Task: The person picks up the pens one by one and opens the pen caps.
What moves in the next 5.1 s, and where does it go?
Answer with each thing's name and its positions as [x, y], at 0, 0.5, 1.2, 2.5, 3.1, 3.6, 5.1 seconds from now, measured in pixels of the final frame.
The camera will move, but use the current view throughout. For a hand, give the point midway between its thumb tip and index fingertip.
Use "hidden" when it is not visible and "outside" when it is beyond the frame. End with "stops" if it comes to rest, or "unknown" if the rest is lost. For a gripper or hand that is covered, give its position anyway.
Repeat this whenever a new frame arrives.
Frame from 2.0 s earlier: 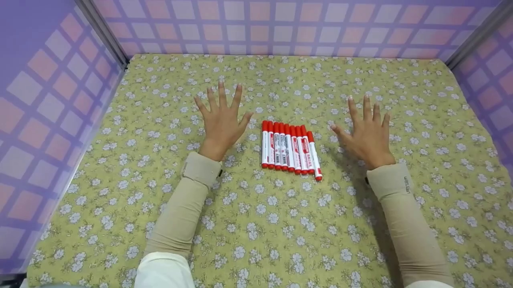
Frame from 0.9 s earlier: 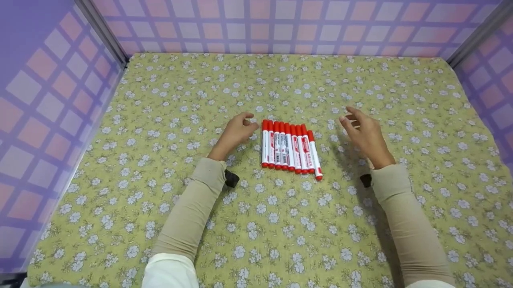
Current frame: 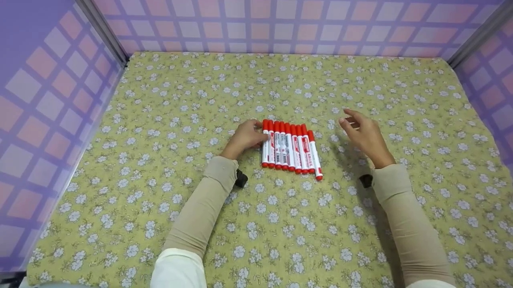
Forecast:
white marker pen with red end: [265, 147] [264, 146] [260, 146] [271, 126] [279, 126] [285, 132] [284, 143]
red marker cap: [265, 125] [265, 124] [264, 124] [282, 120] [296, 124] [302, 132] [298, 141]
left hand: [263, 129] [263, 129] [263, 130] [270, 122] [284, 125] [291, 129] [291, 140]
right hand: [338, 112] [336, 113] [336, 115] [326, 114] [309, 125] [297, 131] [295, 140]

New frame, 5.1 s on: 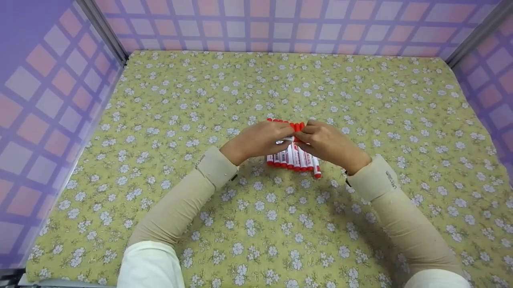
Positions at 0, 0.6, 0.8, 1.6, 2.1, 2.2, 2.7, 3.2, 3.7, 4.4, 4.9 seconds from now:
white marker pen with red end: [282, 141] [283, 138] [283, 139] [278, 134] [266, 131] [260, 128] [238, 118] [215, 118] [196, 124] [178, 126] [166, 129]
left hand: [289, 138] [291, 136] [291, 136] [285, 134] [271, 129] [267, 126] [245, 114] [223, 110] [204, 107] [184, 109] [171, 112]

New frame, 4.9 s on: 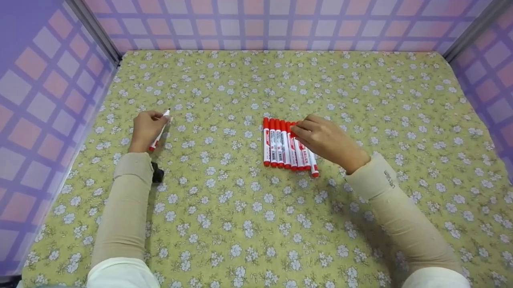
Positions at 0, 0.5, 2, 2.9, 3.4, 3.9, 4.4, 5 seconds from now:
white marker pen with red end: [160, 131] [153, 132] hidden [149, 136] stops
red marker cap: [293, 133] [292, 133] [301, 130] [330, 117] [348, 110] [368, 107] [385, 113] [395, 121]
left hand: [165, 114] [156, 120] [159, 116] [225, 131] [256, 150] [268, 163] stops
right hand: [290, 131] [290, 132] [298, 129] [326, 116] [344, 110] [361, 107] [378, 111] [386, 121]

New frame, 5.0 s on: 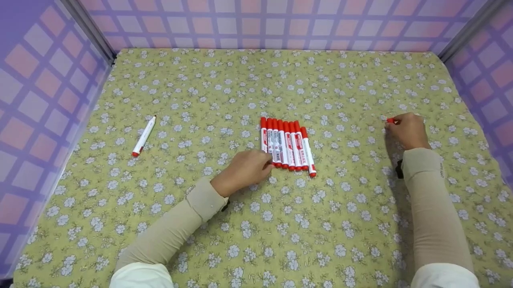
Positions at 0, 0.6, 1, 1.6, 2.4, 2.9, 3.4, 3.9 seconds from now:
left hand: [269, 165] [267, 165] [267, 164] [262, 146] [262, 132] stops

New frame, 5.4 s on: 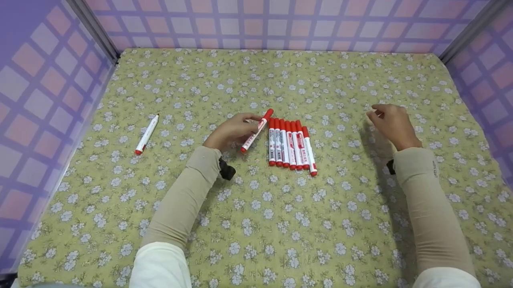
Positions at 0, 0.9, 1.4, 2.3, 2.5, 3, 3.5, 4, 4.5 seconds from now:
white marker pen with red label: [255, 134] [265, 122] [275, 122] [279, 124] [279, 125] [279, 126] [278, 126] [273, 125] [258, 121]
red marker cap: [269, 114] [282, 115] [293, 120] stops
left hand: [260, 120] [271, 116] [282, 119] [285, 120] [286, 122] [285, 124] [284, 123] [278, 124] [264, 119]
right hand: [365, 107] [318, 110] [298, 114] [285, 122] [285, 123] [285, 123] [284, 122] [288, 122] [290, 122]

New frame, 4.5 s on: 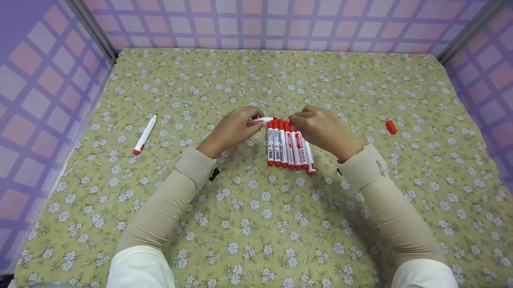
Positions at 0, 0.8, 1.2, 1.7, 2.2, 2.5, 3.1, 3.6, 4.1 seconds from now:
white marker pen with red label: [256, 121] [213, 111] [183, 113] [160, 114] [144, 125] [144, 127] [145, 128] [147, 124] hidden
red marker cap: [292, 123] hidden hidden hidden hidden hidden hidden hidden [308, 121]
left hand: [263, 119] [217, 109] [188, 108] [161, 110] [147, 114] [145, 117] [146, 120] [146, 115] [160, 108]
right hand: [288, 122] [286, 125] [285, 126] [285, 127] [285, 128] [286, 128] [287, 128] [289, 127] [303, 120]

